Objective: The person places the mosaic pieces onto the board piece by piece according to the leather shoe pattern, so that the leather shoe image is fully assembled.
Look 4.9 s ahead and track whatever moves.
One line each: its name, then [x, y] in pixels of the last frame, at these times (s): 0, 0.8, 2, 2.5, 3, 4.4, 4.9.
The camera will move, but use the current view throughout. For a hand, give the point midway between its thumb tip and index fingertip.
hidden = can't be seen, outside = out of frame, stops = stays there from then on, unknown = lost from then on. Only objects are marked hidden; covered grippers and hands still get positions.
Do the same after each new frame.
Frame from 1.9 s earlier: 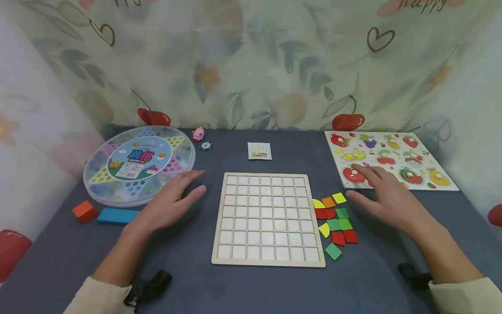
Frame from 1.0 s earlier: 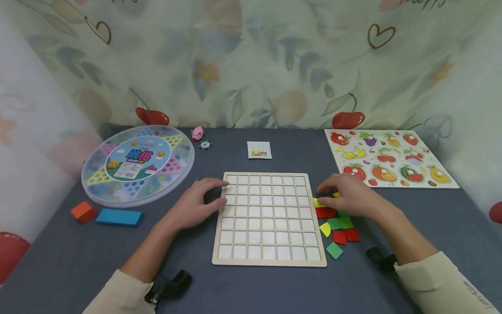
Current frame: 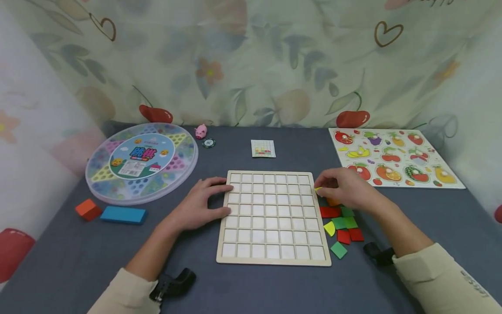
yellow quarter-circle tile: [317, 189] [274, 191] [245, 211] stops
yellow quarter-circle tile: [330, 229] [330, 229] [330, 229] [330, 229] [330, 229] [329, 220] [298, 208]
right hand: [313, 191] [274, 190] [246, 207] [257, 203] [301, 206] [324, 219] [291, 202]

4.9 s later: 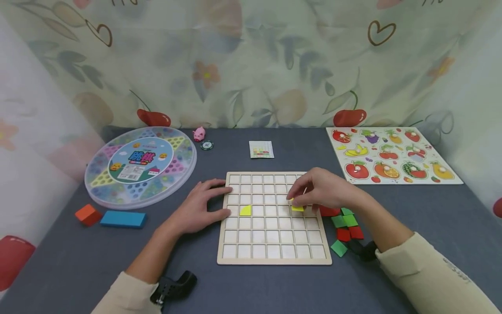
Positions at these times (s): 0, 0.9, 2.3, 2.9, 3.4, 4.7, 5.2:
yellow quarter-circle tile: [297, 208] [270, 211] stops
yellow square tile: [343, 194] [343, 194] [343, 194] [343, 194] [346, 195] [274, 204] [258, 222]
right hand: [290, 202] [268, 206] [298, 196] [333, 190] [339, 192] [272, 199] [257, 216]

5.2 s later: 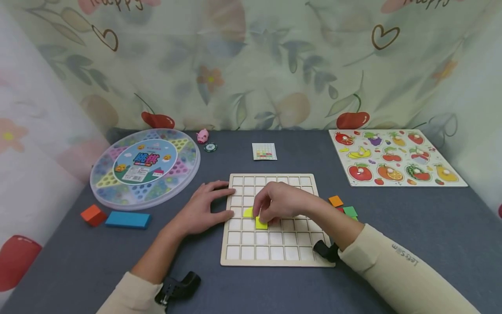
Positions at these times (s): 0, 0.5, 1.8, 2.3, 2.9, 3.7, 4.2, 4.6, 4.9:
orange square tile: [336, 201] [336, 201] [336, 201] [335, 201] [336, 202] [322, 199] [291, 201] [269, 210] [251, 220]
right hand: [260, 217] [261, 218] [316, 195] [328, 199] [328, 201] [313, 192] [286, 195] [265, 205] [250, 213]

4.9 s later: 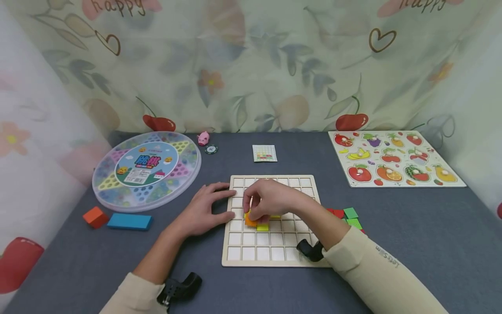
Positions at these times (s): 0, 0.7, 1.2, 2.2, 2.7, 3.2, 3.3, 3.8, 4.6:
green square tile: [351, 213] [351, 213] [351, 213] [351, 213] [351, 213] [351, 213] [351, 213] [351, 212] [332, 203]
right hand: [251, 214] [247, 220] [251, 217] [296, 208] [325, 209] [343, 206] [344, 207] [345, 210] [324, 199]

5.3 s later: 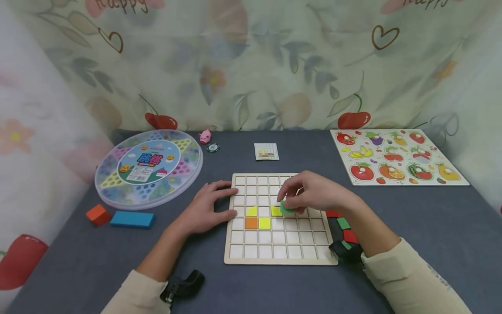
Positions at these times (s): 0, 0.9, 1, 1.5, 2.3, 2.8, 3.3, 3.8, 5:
green square tile: [287, 208] [251, 234] stops
right hand: [282, 203] [249, 229] [249, 230] [249, 233] [268, 216] [298, 214] [327, 220] [341, 231] [344, 235]

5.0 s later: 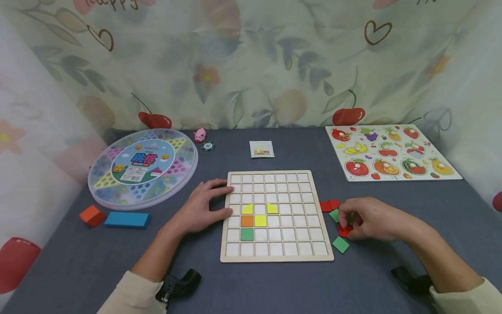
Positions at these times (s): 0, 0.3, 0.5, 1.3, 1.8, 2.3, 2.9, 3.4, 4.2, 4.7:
red square tile: [344, 231] [344, 231] [344, 230] [336, 220] [314, 214] [288, 215] [263, 229] [261, 234] stops
right hand: [339, 231] [338, 230] [337, 230] [329, 218] [307, 212] [284, 213] [261, 223] [260, 228] [259, 226] [273, 218]

